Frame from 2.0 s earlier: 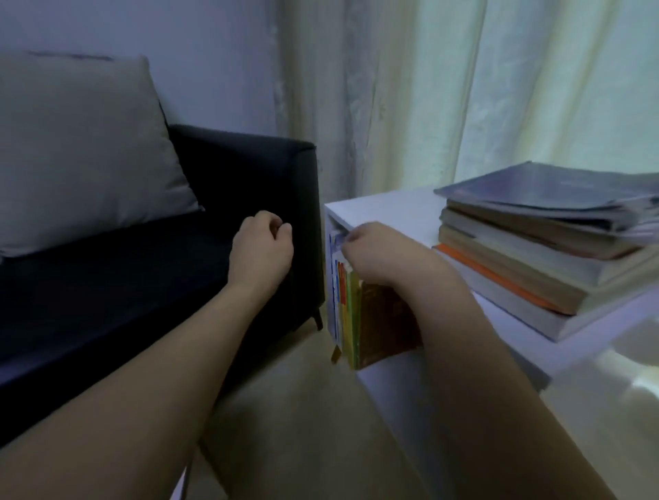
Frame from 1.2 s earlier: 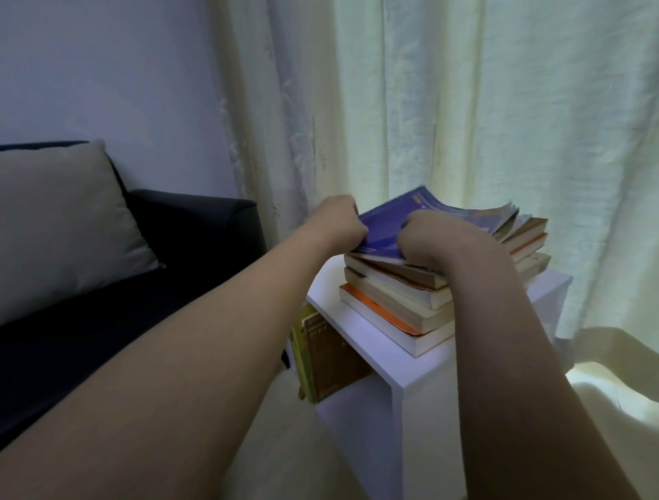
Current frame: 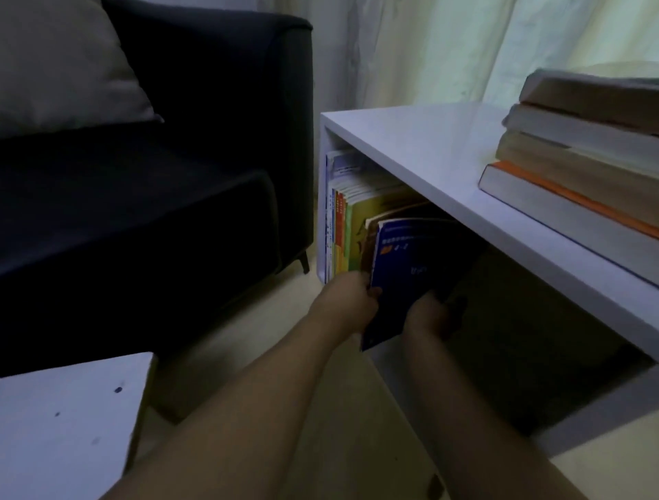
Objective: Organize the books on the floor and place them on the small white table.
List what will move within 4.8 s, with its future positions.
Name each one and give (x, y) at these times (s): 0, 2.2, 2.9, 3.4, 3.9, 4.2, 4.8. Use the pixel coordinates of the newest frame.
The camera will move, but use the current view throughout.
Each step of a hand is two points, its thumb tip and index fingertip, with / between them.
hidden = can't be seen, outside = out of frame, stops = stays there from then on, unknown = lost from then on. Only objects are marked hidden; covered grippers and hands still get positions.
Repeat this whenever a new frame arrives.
thin blue book: (417, 273) (404, 267) stops
thin mustard-yellow book: hidden outside outside (270, 310) (260, 285) (201, 222) (348, 297)
left hand: (374, 289)/(373, 292) (622, 68)/(541, 96) (202, 50)/(203, 69) (208, 222)/(216, 264) (222, 316)/(239, 299) (145, 334)/(183, 283) (291, 268)/(292, 290)
right hand: (442, 291)/(459, 295) outside outside (318, 250)/(313, 231) (323, 277)/(316, 277) (272, 268)/(274, 260) unknown

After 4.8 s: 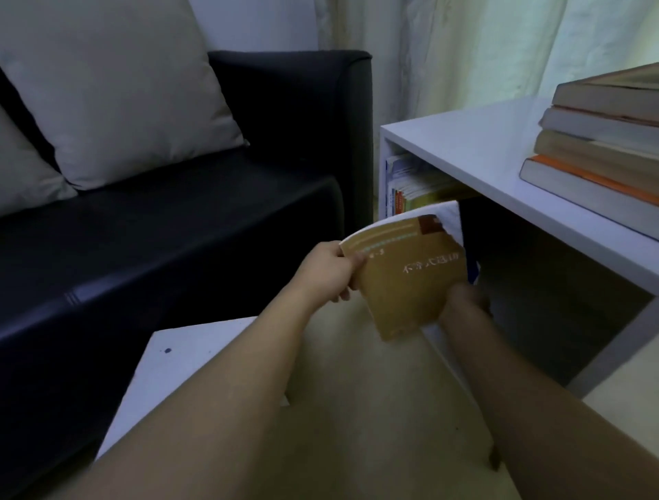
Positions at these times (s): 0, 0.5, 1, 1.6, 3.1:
thin mustard-yellow book: (410, 270) (460, 246) (451, 248) (450, 242) (517, 245)
tan book with red border and robed figure: (613, 91) (613, 91) (613, 91) (613, 91) outside
left hand: (363, 251)/(364, 268) (437, 229)/(438, 243) (427, 224)/(418, 230) (403, 215)/(393, 225) (496, 87)/(497, 75)

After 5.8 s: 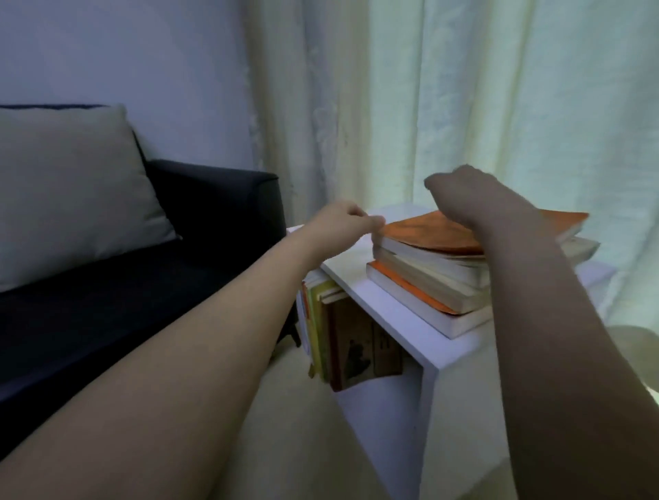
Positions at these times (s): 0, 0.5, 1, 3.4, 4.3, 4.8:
orange book with ink painting: (468, 235) (434, 232) (314, 237) (376, 327) (363, 358) (363, 358)
cream book with gray stripe and red arrow: (463, 286) (463, 286) (463, 286) (463, 286) (490, 259) (418, 244)
left hand: (384, 216)/(371, 227) (373, 224)/(367, 216) (264, 307)/(275, 268) (329, 315)/(330, 294) (443, 248)/(398, 255) (384, 225)/(376, 233)
right hand: (440, 183)/(438, 195) (461, 210)/(462, 182) (310, 204)/(369, 192) (349, 336)/(368, 339) (452, 246)/(461, 246) (470, 228)/(496, 204)

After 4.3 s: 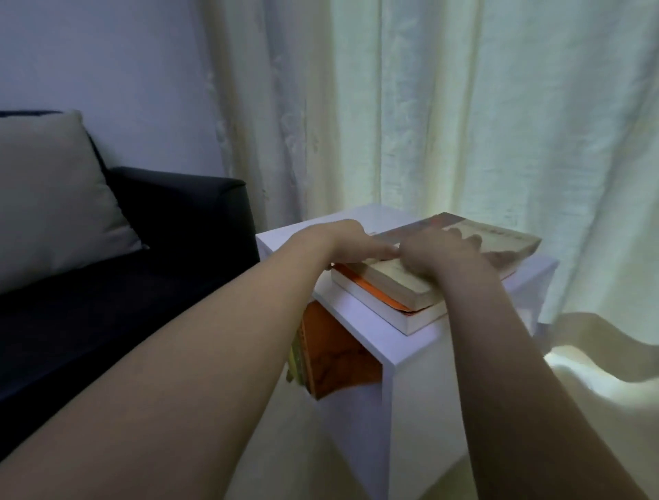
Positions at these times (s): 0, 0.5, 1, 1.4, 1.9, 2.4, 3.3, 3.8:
cream book with gray stripe and red arrow: (443, 258) (374, 246) (254, 283) (270, 399) (371, 348) (366, 340) (337, 337) (340, 300)
thick orange book with white title: (407, 311) (407, 311) (407, 311) (407, 311) (407, 311) (407, 311) (407, 311) (434, 266)
left hand: (400, 249)/(361, 257) (344, 230)/(338, 237) (157, 327)/(166, 296) (212, 347)/(217, 320) (320, 320)/(320, 297) (299, 353)/(315, 303) (247, 348)/(254, 303) (380, 268)/(353, 248)
right hand: (410, 246)/(421, 246) (424, 229)/(448, 205) (263, 265)/(273, 268) (286, 355)/(271, 368) (354, 359)/(365, 371) (362, 347)/(372, 352) (286, 354)/(285, 363) (415, 286)/(419, 280)

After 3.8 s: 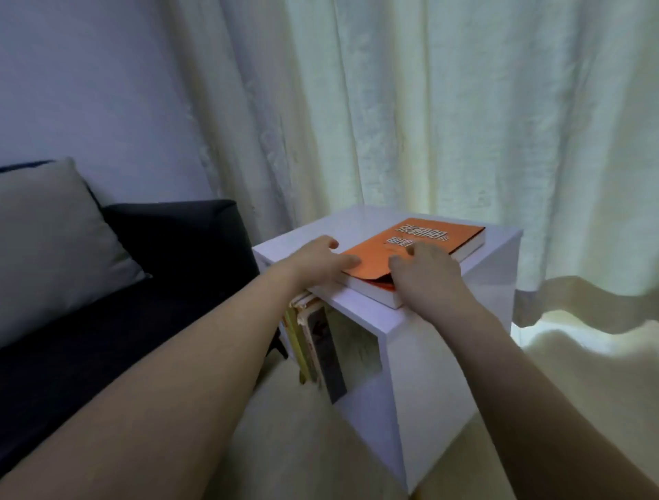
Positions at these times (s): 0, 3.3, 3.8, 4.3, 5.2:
thick orange book with white title: (412, 249) hidden (356, 342) (356, 343) (351, 345)

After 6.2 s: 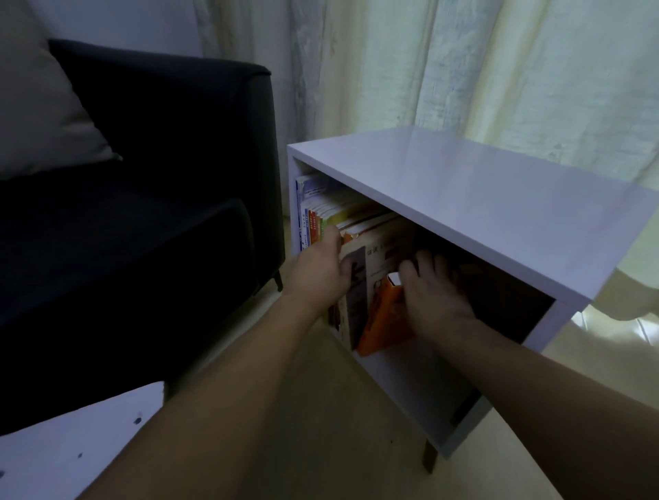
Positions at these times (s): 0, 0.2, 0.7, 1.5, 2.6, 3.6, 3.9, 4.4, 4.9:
cream book with gray stripe and red arrow: (371, 270) (371, 278) (377, 268) (272, 304) (379, 89) (387, 150) (385, 171) (400, 159) (408, 142)
thick orange book with white title: (396, 314) (403, 315) (419, 328) (382, 368) (496, 192) (524, 203) stops
left hand: (350, 256)/(340, 243) (358, 264)/(354, 265) (368, 261)/(366, 241) (236, 218)/(228, 213) outside (426, 70)/(411, 82) (404, 120)/(401, 124) (420, 107)/(412, 100) (419, 139)/(389, 126)
right hand: (403, 296)/(401, 267) (394, 297)/(392, 271) (399, 305)/(396, 282) (343, 322)/(344, 283) (507, 133)/(511, 136) (468, 141)/(498, 117) (464, 144)/(481, 119) (466, 145)/(467, 128) (465, 146)/(461, 130)

